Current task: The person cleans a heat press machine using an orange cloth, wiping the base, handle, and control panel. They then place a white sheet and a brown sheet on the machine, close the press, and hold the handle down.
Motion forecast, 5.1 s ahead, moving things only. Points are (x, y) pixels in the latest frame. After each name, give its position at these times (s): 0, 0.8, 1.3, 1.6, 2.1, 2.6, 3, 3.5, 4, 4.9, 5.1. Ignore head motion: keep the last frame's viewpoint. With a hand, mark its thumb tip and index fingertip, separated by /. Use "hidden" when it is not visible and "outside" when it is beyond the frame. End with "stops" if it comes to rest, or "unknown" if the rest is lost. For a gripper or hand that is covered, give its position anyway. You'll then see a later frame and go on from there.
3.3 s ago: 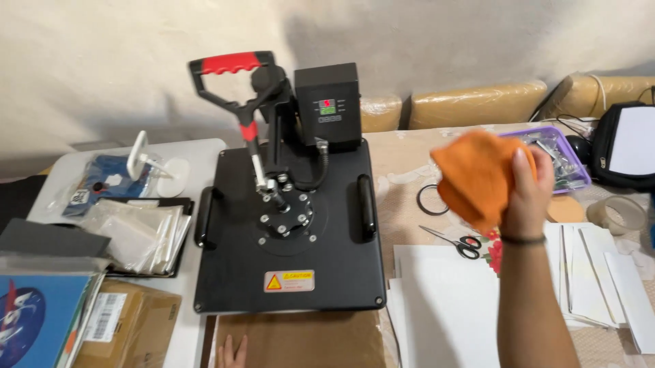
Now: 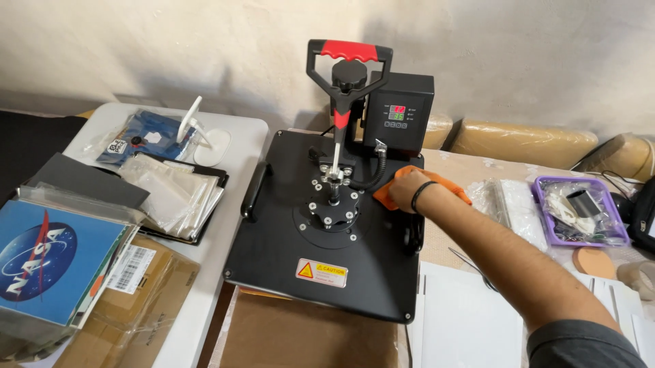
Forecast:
orange cloth: (411, 188) (390, 280) (374, 279) (216, 318) (278, 254) (239, 256) (240, 218) (236, 222) (290, 154) (301, 214) (310, 225)
right hand: (403, 199)/(403, 200) (393, 309)/(392, 281) (375, 284)/(380, 263) (229, 322)/(199, 312) (263, 252)/(263, 227) (228, 264)/(218, 244) (245, 206)/(230, 184) (244, 205)/(222, 183) (281, 157)/(274, 144) (309, 223)/(302, 200) (322, 244)/(313, 215)

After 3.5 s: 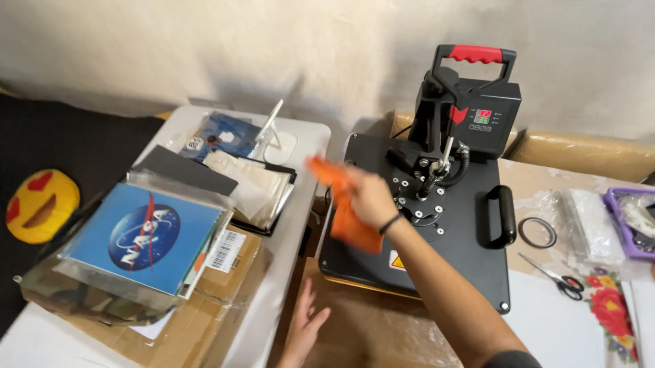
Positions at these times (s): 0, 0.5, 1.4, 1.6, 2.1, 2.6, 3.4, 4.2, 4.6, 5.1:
orange cloth: (346, 204) (368, 153) (393, 204) (402, 214) (421, 237) (358, 240) (379, 233) (398, 249) (377, 263) (445, 265)
left hand: (327, 310)/(308, 280) (303, 329)/(295, 314) (327, 274)/(329, 266) (329, 269)/(322, 251) (327, 269)/(318, 247) (349, 195)/(339, 192) stops
right hand: (354, 190)/(336, 169) (361, 155)/(353, 143) (400, 213)/(394, 191) (413, 233)/(405, 205) (419, 243)/(410, 224) (364, 257)/(358, 238) (369, 230)/(373, 216) (390, 255)/(379, 234) (365, 275)/(356, 255) (433, 287)/(431, 264)

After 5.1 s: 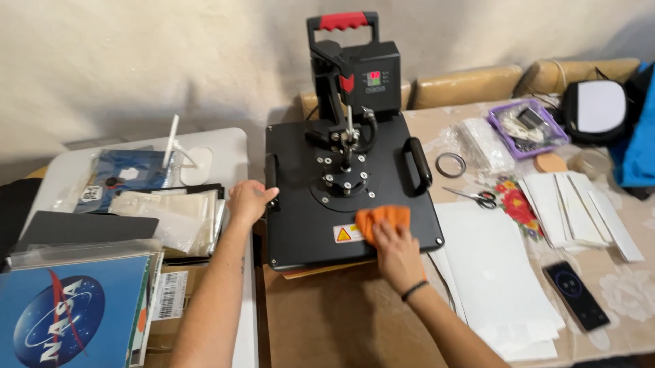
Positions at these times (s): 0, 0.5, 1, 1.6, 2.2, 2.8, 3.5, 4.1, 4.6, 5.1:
orange cloth: (383, 224) (347, 142) (376, 102) (373, 84) (322, 48) (333, 63) (368, 59) (366, 52) (429, 63) (443, 78)
right hand: (380, 247)/(372, 228) (353, 175)/(331, 154) (372, 94)/(355, 78) (368, 69)/(344, 66) (328, 47)/(307, 41) (331, 80)/(313, 81) (341, 72)/(337, 63) (379, 68)/(369, 66) (428, 76)/(415, 58) (456, 84)/(440, 69)

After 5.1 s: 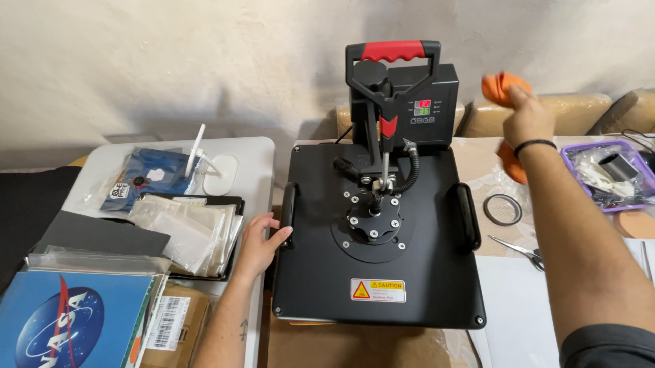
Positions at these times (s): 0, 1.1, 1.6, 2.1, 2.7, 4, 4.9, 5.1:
orange cloth: (509, 110) (468, 167) (445, 166) (450, 167) (488, 150) (428, 285) (417, 301) (329, 282)
right hand: (526, 120)/(507, 99) (471, 161)/(459, 145) (450, 170)/(433, 169) (452, 166)/(453, 152) (474, 151)/(476, 145) (403, 271)/(414, 248) (395, 289)/(401, 266) (305, 280)/(305, 256)

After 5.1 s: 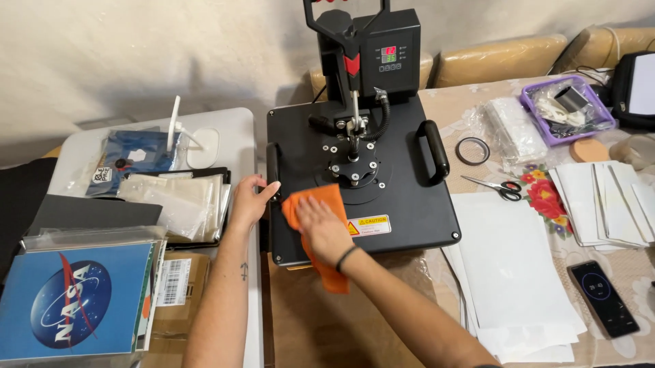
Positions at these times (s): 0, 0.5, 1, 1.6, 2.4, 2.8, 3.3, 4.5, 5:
orange cloth: (320, 227) (374, 250) (313, 204) (322, 237) (296, 236) (438, 240) (343, 249) (444, 171) (439, 171)
left hand: (279, 183)/(267, 187) (279, 183)/(270, 187) (280, 182)/(269, 185) (279, 182)/(268, 184) (280, 183)/(268, 185) (279, 183)/(267, 185) (277, 180)/(265, 181) (370, 327)/(355, 306) (398, 327)/(394, 316)
right hand: (299, 227)/(296, 206) (352, 244)/(357, 221) (291, 197)/(290, 177) (302, 235)/(298, 223) (273, 239)/(270, 227) (422, 228)/(429, 210) (327, 257)/(321, 242) (441, 149)/(438, 136) (428, 161)/(420, 133)

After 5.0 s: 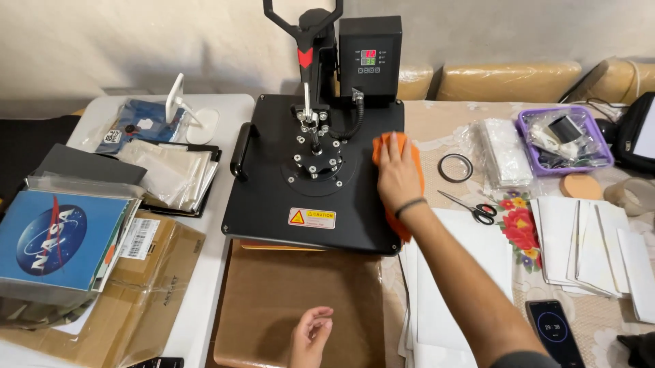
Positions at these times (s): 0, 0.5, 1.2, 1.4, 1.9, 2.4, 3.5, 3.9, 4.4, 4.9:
orange cloth: (397, 179) (334, 275) (272, 165) (256, 165) (199, 192) (237, 134) (215, 171) (201, 191) (213, 201) (238, 216)
left hand: (329, 322)/(329, 312) (265, 270)/(254, 254) (245, 185)/(245, 172) (230, 184)/(227, 165) (196, 168)/(196, 154) (236, 133)/(256, 117) (219, 178)/(235, 170) (200, 204)/(218, 180) (219, 190)/(224, 166) (252, 219)/(251, 198)
right hand: (388, 167)/(384, 140) (336, 255)/(332, 229) (245, 140)/(251, 127) (233, 153)/(233, 147) (205, 258)/(205, 228) (407, 183)/(415, 192) (396, 179)/(397, 173) (391, 180)/(392, 177) (392, 182)/(392, 182) (392, 181)/(392, 176)

